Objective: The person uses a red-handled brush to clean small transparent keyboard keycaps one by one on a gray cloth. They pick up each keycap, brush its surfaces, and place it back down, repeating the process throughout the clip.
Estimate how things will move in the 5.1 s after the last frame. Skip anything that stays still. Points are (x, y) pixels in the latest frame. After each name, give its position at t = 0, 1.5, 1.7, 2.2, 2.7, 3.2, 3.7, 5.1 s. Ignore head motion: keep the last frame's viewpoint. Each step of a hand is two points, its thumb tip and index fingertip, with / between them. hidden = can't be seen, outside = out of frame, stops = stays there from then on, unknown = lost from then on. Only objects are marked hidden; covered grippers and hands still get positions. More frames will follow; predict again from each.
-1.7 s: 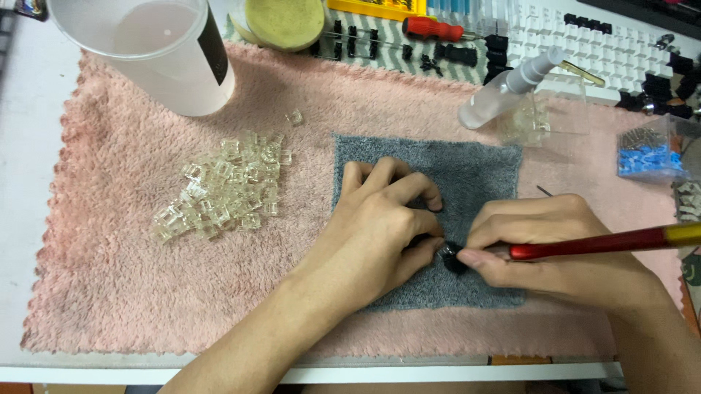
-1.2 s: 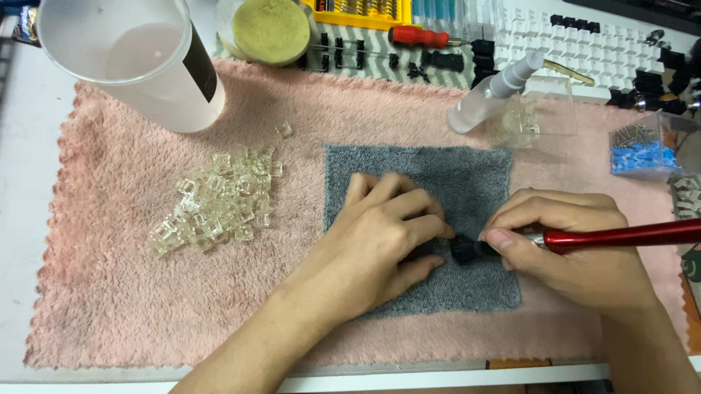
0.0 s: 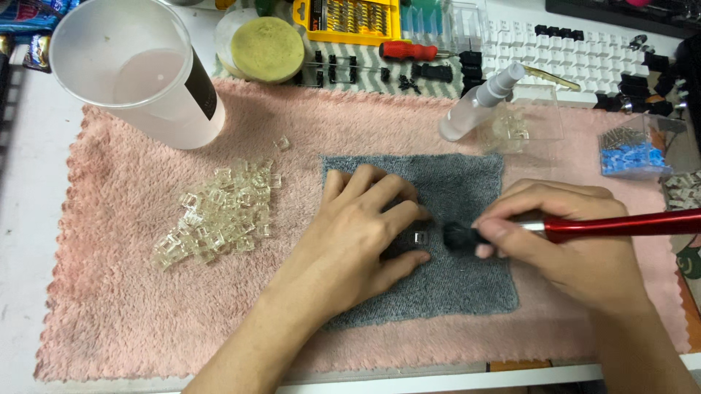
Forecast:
red and yellow handled brush: (602, 228) (608, 217) (679, 147) (655, 200) (589, 269) (552, 260) (547, 248) (529, 232)
left hand: (428, 261)/(428, 219) (460, 267)/(461, 216) (424, 247)/(395, 209) (428, 251)/(426, 231) (424, 256)/(435, 216) (423, 252)/(419, 230) (425, 262)/(409, 238) (422, 266)/(414, 241)
right hand: (480, 229)/(477, 223) (493, 233)/(491, 234) (562, 142)/(552, 137) (534, 195)/(531, 190) (458, 253)/(462, 232) (443, 272)/(437, 254) (441, 262)/(438, 244) (432, 264)/(422, 252)

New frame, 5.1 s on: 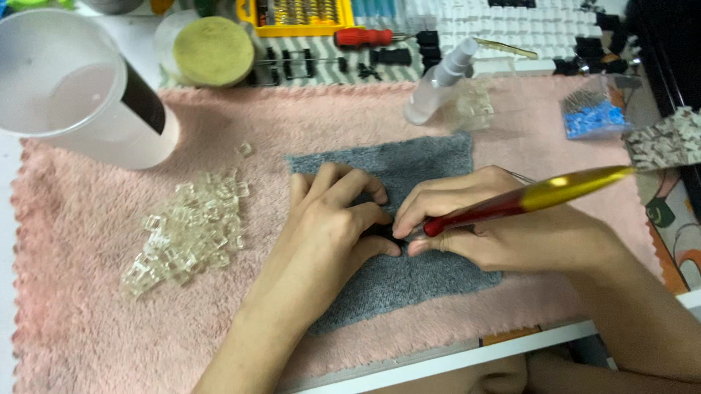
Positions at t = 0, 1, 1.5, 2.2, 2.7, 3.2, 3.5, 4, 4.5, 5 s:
red and yellow handled brush: (498, 207) (596, 193) (601, 198) (558, 163) (557, 210) (541, 225) (547, 233) (542, 219) (493, 211) (602, 80)
small transparent keycap: hidden hidden hidden (410, 235) (412, 239) (402, 241) (397, 241) (399, 240) (437, 245) hidden
left hand: (401, 255)/(390, 230) (424, 241)/(426, 234) (425, 248)/(410, 247) (409, 251)/(405, 220) (408, 249)/(432, 200) (405, 253)/(402, 234) (413, 261)/(396, 242) (413, 258)/(400, 235) (448, 260)/(436, 228) (380, 246)/(360, 211)
right hand: (409, 252)/(399, 241) (486, 225)/(477, 208) (485, 225)/(476, 209) (444, 214)/(441, 217) (448, 236)/(444, 225) (437, 238)/(433, 232) (437, 245)/(433, 233) (435, 236)/(432, 238) (437, 249)/(434, 264) (525, 84)/(503, 85)

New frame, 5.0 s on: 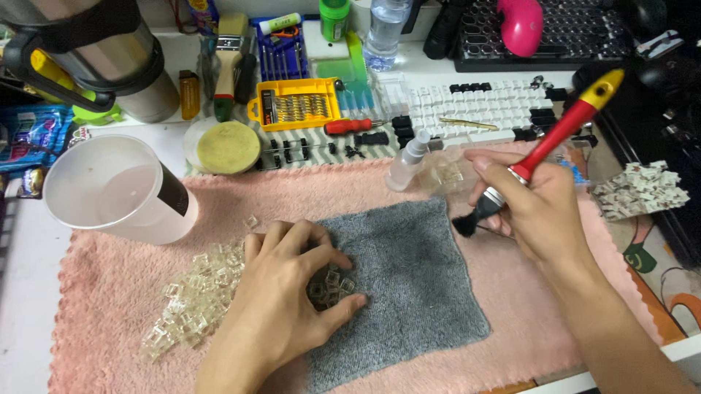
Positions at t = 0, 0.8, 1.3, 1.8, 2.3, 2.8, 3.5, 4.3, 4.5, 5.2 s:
red and yellow handled brush: (539, 153) (542, 247) (476, 258) (485, 247) (459, 247) (462, 211) (513, 239) (514, 282) (522, 304) (473, 253)
small transparent keycap: hidden (392, 281) hidden hidden hidden hidden (392, 297) hidden hidden (419, 286)
left hand: (368, 304)/(350, 272) (390, 298)/(385, 267) (389, 301)/(385, 278) (389, 305)/(384, 271) (384, 298)/(372, 283) (384, 290)/(372, 287) (395, 312)/(386, 284) (395, 315)/(383, 296) (397, 310)/(392, 304) (412, 295)/(410, 291)
right hand: (477, 159)/(463, 158) (443, 279)/(435, 260) (398, 274)/(398, 271) (403, 271)/(400, 264) (385, 287)/(385, 286) (413, 276)/(405, 272) (443, 285)/(428, 271) (417, 297)/(413, 290) (432, 307)/(432, 306) (426, 295)/(421, 287)

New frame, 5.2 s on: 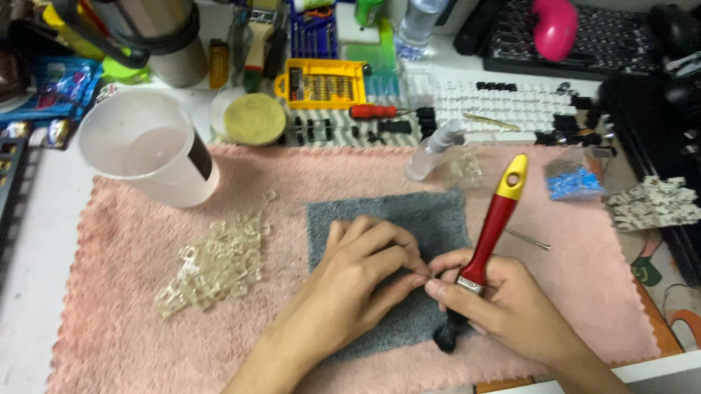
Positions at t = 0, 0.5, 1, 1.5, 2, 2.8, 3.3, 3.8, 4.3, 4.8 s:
red and yellow handled brush: (483, 250) (564, 153) (539, 214) (565, 238) (574, 308) (505, 364) (514, 289) (499, 309) (529, 292) (458, 252)
small transparent keycap: hidden hidden hidden (421, 291) (414, 291) hidden hidden hidden (389, 280) hidden
left hand: (425, 281)/(422, 278) (339, 255)/(346, 241) (351, 256)/(346, 244) (410, 293)/(413, 273) (422, 312)/(414, 281) (400, 298)/(405, 268) (401, 297)/(395, 279) (397, 311)/(389, 271) (393, 298)/(392, 263) (383, 300)/(381, 285)
right hand: (432, 287)/(427, 279) (503, 162)/(491, 143) (475, 232)/(462, 226) (468, 255)/(463, 243) (477, 291)/(472, 277) (430, 327)/(421, 307) (418, 298)/(413, 283) (413, 317)/(399, 302) (439, 301)/(436, 282) (390, 283)/(393, 275)

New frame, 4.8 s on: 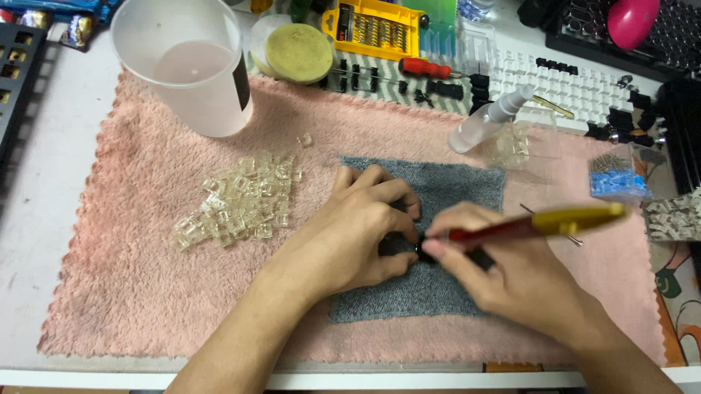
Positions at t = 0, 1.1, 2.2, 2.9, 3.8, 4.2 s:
red and yellow handled brush: (509, 230) (504, 228) (481, 260) (621, 244) (539, 272) (589, 235)
small transparent keycap: hidden hidden hidden (439, 265) (441, 254) (442, 249)
left hand: (412, 267)/(413, 251) (419, 270)/(417, 253) (430, 280)/(433, 262) (426, 282)/(439, 257) (430, 255)/(443, 239) (435, 263)/(437, 252)
right hand: (428, 250)/(430, 243) (440, 258)/(434, 259) (447, 277)/(452, 286) (513, 253)/(508, 247) (458, 259)/(456, 252) (503, 260)/(502, 270)

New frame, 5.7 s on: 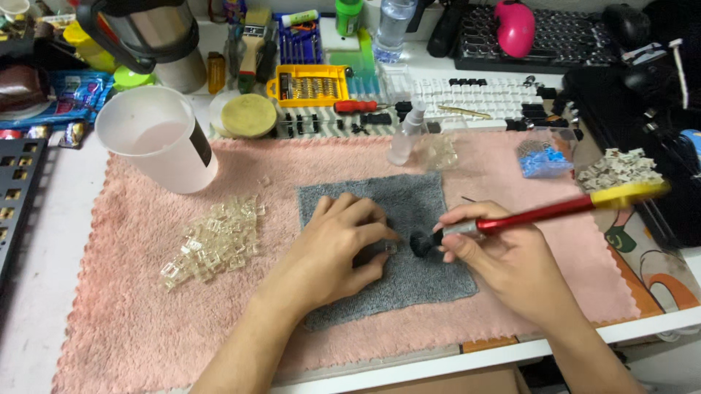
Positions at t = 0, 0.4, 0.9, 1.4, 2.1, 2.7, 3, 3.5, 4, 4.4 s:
red and yellow handled brush: (533, 217) (441, 214) (455, 216) (469, 235) (477, 245) (474, 251) (479, 225) (510, 191) (517, 187) (492, 216)
small transparent keycap: (390, 247) hidden hidden hidden hidden hidden hidden (406, 249) (396, 249) hidden
left hand: (385, 260)/(398, 243) (376, 264)/(376, 245) (376, 267)/(371, 246) (385, 272)/(373, 246) (385, 274)/(374, 250) (384, 272)/(377, 242) (390, 273)/(395, 236) (406, 267)/(401, 236) (401, 259)/(389, 250) (405, 275)/(394, 223)
right hand: (446, 242)/(442, 224) (388, 240)/(392, 241) (385, 247)/(389, 249) (387, 261)/(390, 259) (400, 266)/(396, 260) (388, 258)/(386, 255) (405, 250)/(400, 245) (434, 223)/(428, 227) (444, 221)/(439, 227) (408, 240)/(405, 232)

